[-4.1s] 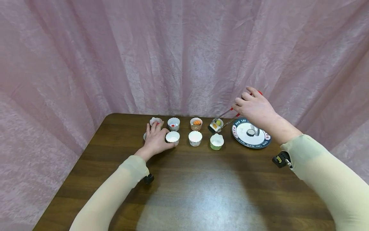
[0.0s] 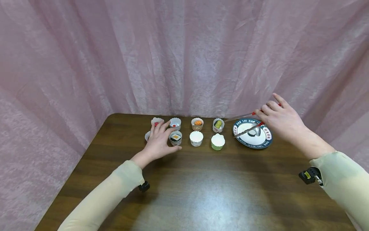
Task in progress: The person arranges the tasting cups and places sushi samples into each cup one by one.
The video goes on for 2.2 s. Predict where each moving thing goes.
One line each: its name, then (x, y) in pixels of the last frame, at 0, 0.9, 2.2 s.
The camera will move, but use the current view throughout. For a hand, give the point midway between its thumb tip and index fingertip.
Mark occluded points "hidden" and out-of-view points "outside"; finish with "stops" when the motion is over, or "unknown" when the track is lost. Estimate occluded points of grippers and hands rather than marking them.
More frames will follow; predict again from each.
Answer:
metal tongs with red handles: (255, 119) (275, 121) (274, 117)
left hand: (177, 138) (191, 138) (194, 139)
right hand: (259, 114) (277, 116) (272, 112)

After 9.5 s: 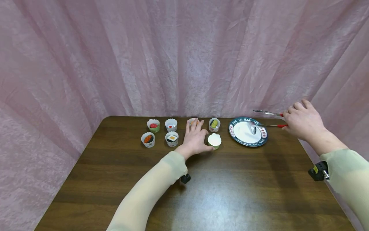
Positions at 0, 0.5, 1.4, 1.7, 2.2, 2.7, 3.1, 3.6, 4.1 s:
metal tongs with red handles: (283, 121) (278, 126) (275, 129) (274, 129) (274, 129) (273, 127) (273, 125) (265, 122) (250, 125)
silver-gray fish nigiri: (253, 128) (253, 128) (253, 128) (252, 128) (250, 128) (249, 128) (247, 128) (239, 126) (226, 132)
right hand: (282, 123) (276, 131) (274, 133) (275, 133) (274, 131) (275, 129) (274, 125) (268, 120) (253, 120)

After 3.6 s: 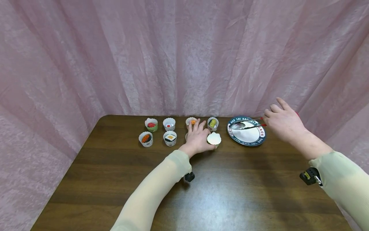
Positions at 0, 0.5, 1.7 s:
metal tongs with red handles: (264, 122) (249, 124) (239, 126)
silver-gray fish nigiri: (238, 126) (225, 132) (215, 138)
right hand: (267, 120) (251, 119) (242, 121)

